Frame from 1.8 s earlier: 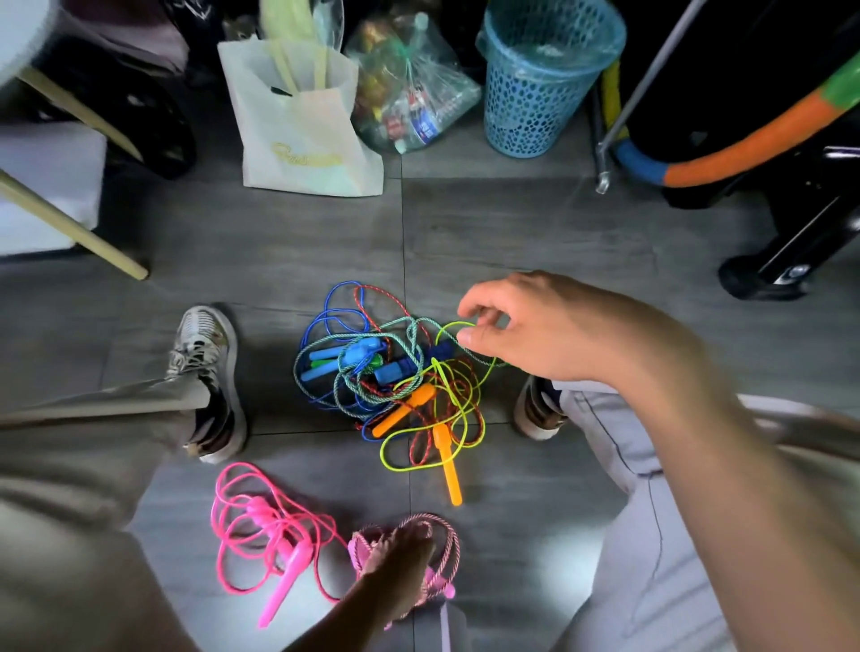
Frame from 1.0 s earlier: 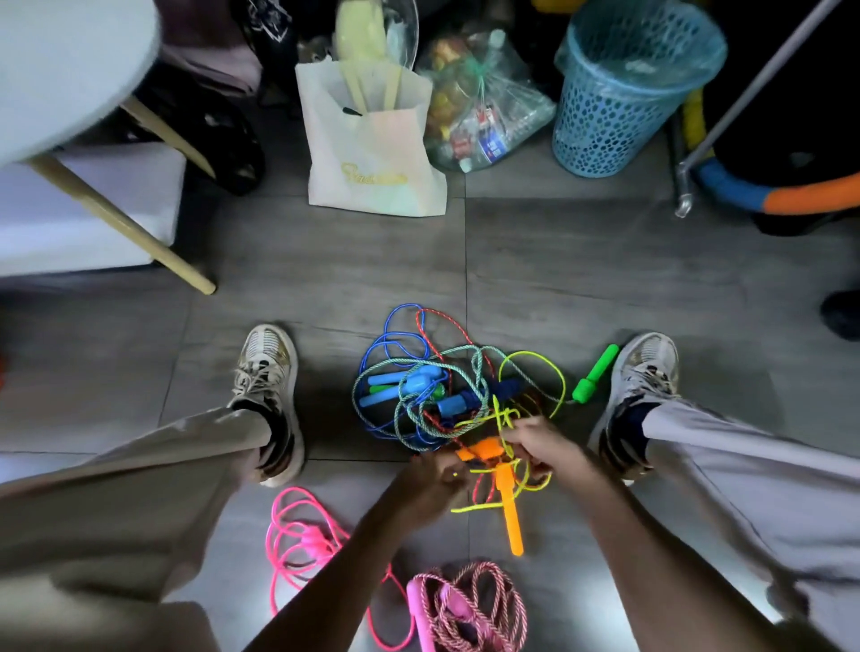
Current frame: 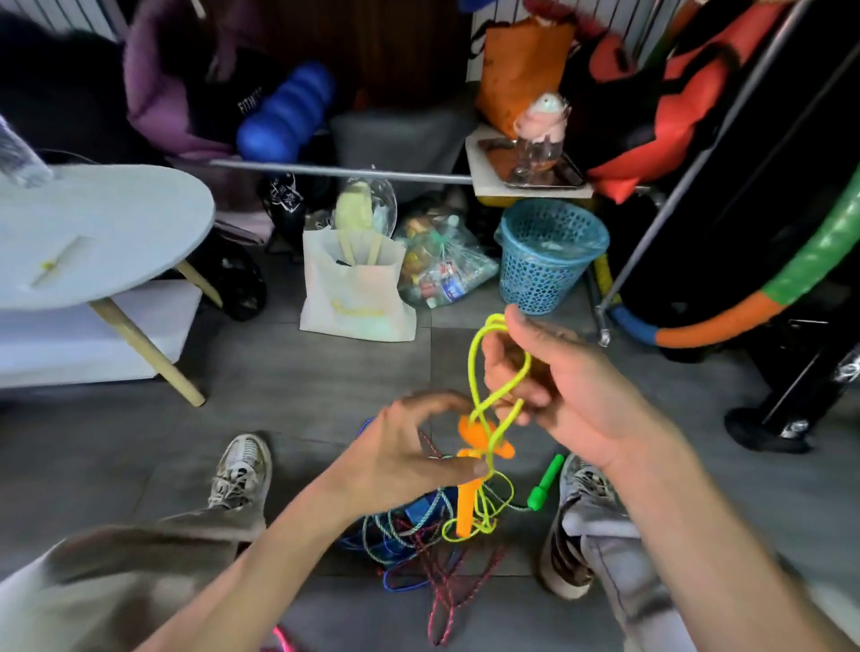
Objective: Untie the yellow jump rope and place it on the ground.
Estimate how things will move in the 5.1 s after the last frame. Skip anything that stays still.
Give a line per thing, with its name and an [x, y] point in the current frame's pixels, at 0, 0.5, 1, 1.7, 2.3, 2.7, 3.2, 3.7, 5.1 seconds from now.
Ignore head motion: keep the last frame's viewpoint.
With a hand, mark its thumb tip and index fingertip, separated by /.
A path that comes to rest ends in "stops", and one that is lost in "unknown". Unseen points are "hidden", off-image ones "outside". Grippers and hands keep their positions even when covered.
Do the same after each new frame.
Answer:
yellow jump rope with orange handles: [486, 423] [498, 406] [436, 385] [299, 393] [350, 413] [346, 432] [412, 411] [435, 452] [512, 632]
left hand: [485, 469]/[480, 422] [517, 503]/[502, 427] [456, 388]/[444, 397] [268, 283]/[275, 294] [302, 305]/[318, 327] [336, 328]/[325, 356] [425, 455]/[424, 417] [451, 471]/[466, 427] [452, 562]/[450, 512]
right hand: [504, 319]/[494, 370] [539, 285]/[536, 322] [509, 293]/[488, 343] [396, 540]/[392, 456] [368, 529]/[363, 496] [394, 425]/[399, 420] [428, 344]/[430, 366] [465, 342]/[460, 361] [542, 592]/[536, 607]

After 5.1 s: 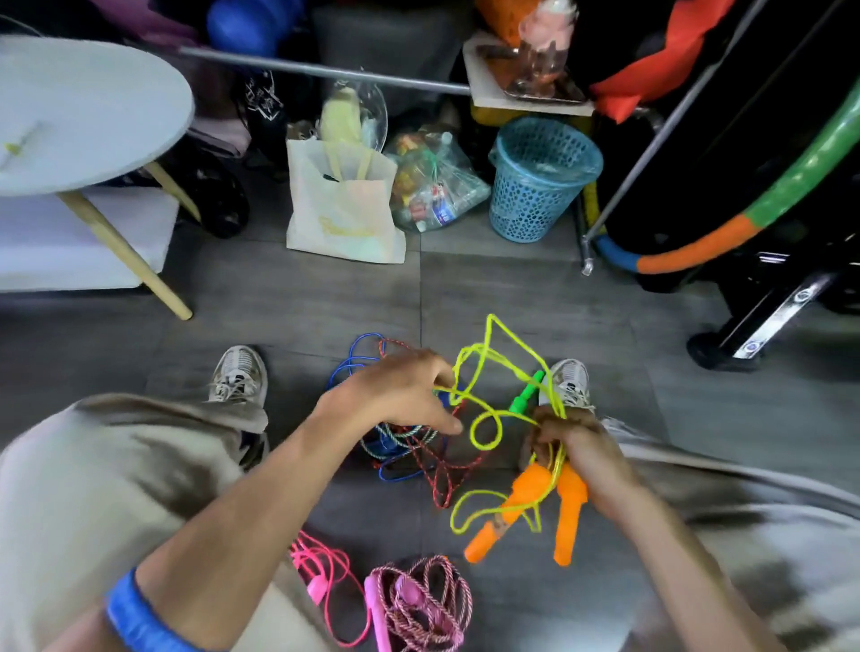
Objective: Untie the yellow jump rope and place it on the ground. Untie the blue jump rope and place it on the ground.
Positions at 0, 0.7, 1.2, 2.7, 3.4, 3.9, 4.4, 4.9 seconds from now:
yellow jump rope with orange handles: [524, 450] [521, 531] [494, 464] stops
blue-handled jump rope with red cord: [437, 460] [437, 460] [437, 460] [430, 275] [383, 237] [421, 268] [395, 270] [413, 292]
left hand: [460, 425]/[456, 389] [431, 396]/[433, 384] [388, 409]/[394, 397] [462, 293]/[434, 292] [446, 257]/[439, 234] [446, 297]/[440, 286] [461, 270]/[454, 233] [479, 286]/[453, 290]
right hand: [536, 448]/[532, 457] [513, 520]/[527, 504] [418, 463]/[431, 429] [507, 162]/[500, 185] [449, 292]/[455, 212] [427, 273]/[426, 236] [491, 185]/[484, 215] [484, 259]/[460, 202]

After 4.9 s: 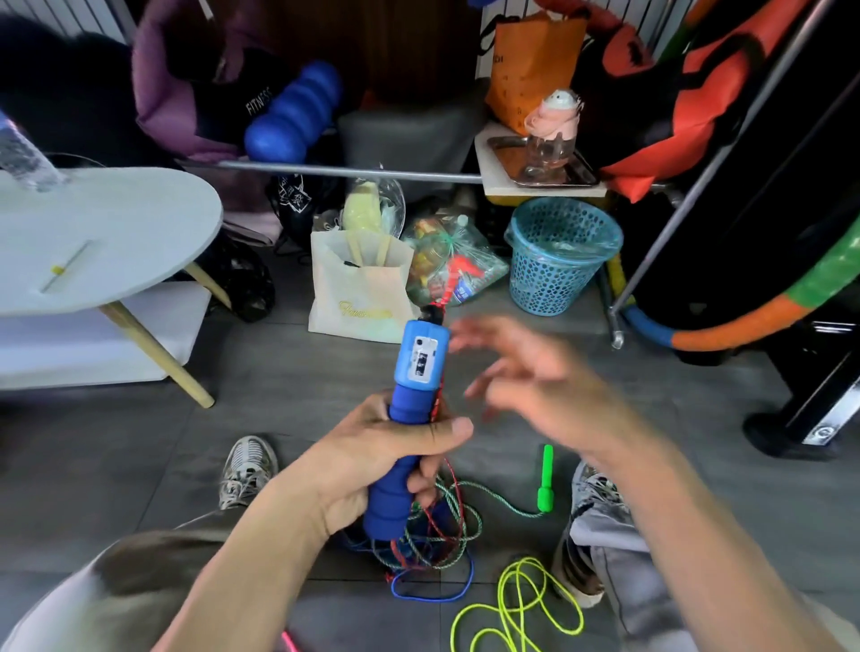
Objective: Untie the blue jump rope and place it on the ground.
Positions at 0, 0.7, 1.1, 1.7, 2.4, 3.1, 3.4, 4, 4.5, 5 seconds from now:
blue-handled jump rope with red cord: [410, 417] [387, 399] [362, 392] [357, 390] [358, 387] [366, 387] [371, 385] [369, 393] [356, 398] [327, 403]
left hand: [470, 439]/[440, 444] [444, 424]/[434, 427] [415, 410]/[410, 413] [417, 401]/[414, 406] [418, 384]/[410, 402] [425, 394]/[415, 408] [421, 401]/[408, 420] [422, 411]/[392, 437] [412, 394]/[384, 413] [375, 401]/[394, 362]
right hand: [481, 394]/[452, 334] [543, 357]/[513, 309] [580, 296]/[563, 302] [485, 341]/[469, 359] [432, 403]/[425, 420] [419, 411]/[407, 404] [587, 265]/[575, 272] [485, 314]/[487, 332] [409, 383]/[392, 358] [402, 364]/[395, 393]

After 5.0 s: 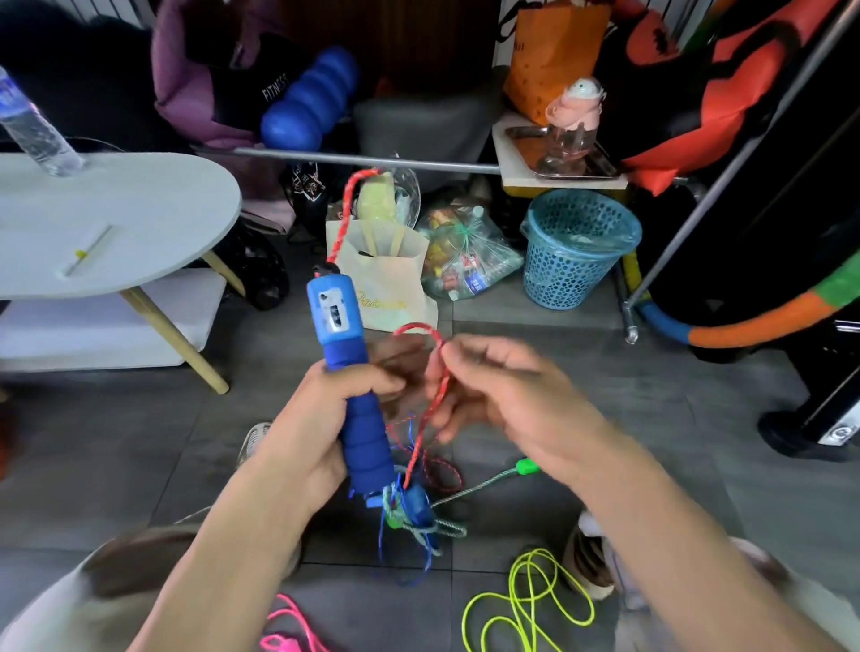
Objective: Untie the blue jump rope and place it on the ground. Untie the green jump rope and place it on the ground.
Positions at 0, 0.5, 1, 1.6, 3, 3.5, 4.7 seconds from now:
blue-handled jump rope with red cord: [363, 390] [390, 392] [449, 407] [424, 370] [340, 344] [432, 408] [542, 534]
left hand: [407, 389]/[427, 350] [422, 347]/[419, 351] [499, 445]/[491, 427] [468, 416]/[441, 406] [373, 346]/[380, 323] [430, 433]/[430, 422] [408, 449]/[419, 440]
right hand: [436, 353]/[430, 381] [470, 401]/[437, 372] [530, 288]/[507, 285] [442, 457]/[417, 450] [385, 569]/[387, 582] [444, 398]/[417, 400] [544, 514]/[525, 528]

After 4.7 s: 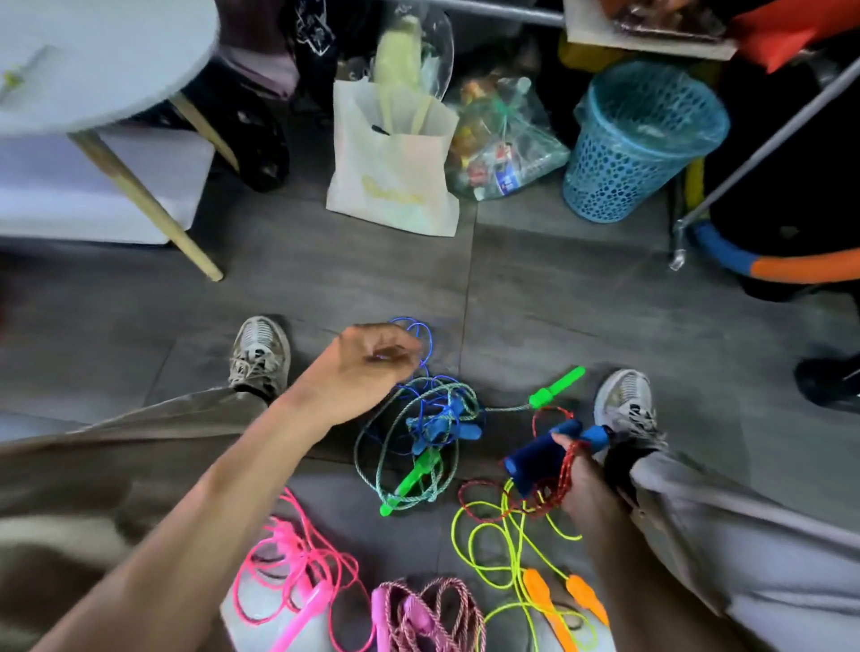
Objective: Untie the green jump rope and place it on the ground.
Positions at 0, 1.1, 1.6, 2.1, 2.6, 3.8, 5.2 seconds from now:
blue-handled jump rope with red cord: [548, 460] [530, 457] stops
green jump rope: [410, 457] [401, 422] [487, 387] hidden [548, 212] hidden hidden
light-blue-handled jump rope with blue cord: [437, 417] [437, 417] [447, 359] [521, 463] [486, 366] [584, 499] [523, 460]
left hand: [413, 363]/[426, 354] [349, 362]/[362, 346] [473, 338]/[464, 253] [517, 349]/[524, 309] [269, 43]/[321, 138] [605, 413]/[565, 431] [543, 408]/[536, 356]
right hand: [554, 439]/[530, 451] [378, 482]/[375, 472] [485, 229]/[478, 201] [590, 214]/[557, 230] [568, 334]/[566, 336] outside [644, 182]/[579, 210]

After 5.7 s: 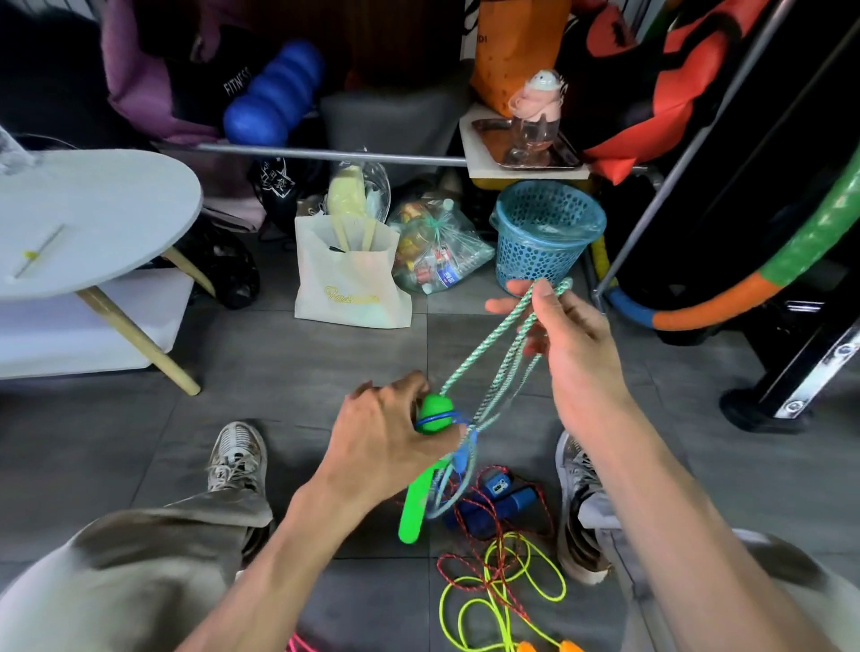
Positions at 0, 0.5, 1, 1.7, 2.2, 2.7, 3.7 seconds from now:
green jump rope: [464, 410] [457, 389] [465, 403] [383, 385] [310, 372] [460, 414] [307, 347]
light-blue-handled jump rope with blue cord: [457, 464] [388, 510] stops
left hand: [466, 425]/[425, 414] [430, 366]/[402, 363] [470, 431]/[456, 376] [432, 367]/[430, 335] [315, 305]/[299, 293] [485, 461]/[490, 416] [333, 332]/[333, 310]
right hand: [539, 283]/[510, 293] [516, 294]/[485, 298] [487, 294]/[436, 308] [475, 362]/[450, 348] [447, 394]/[450, 427] [479, 308]/[473, 321] [427, 416]/[425, 431]

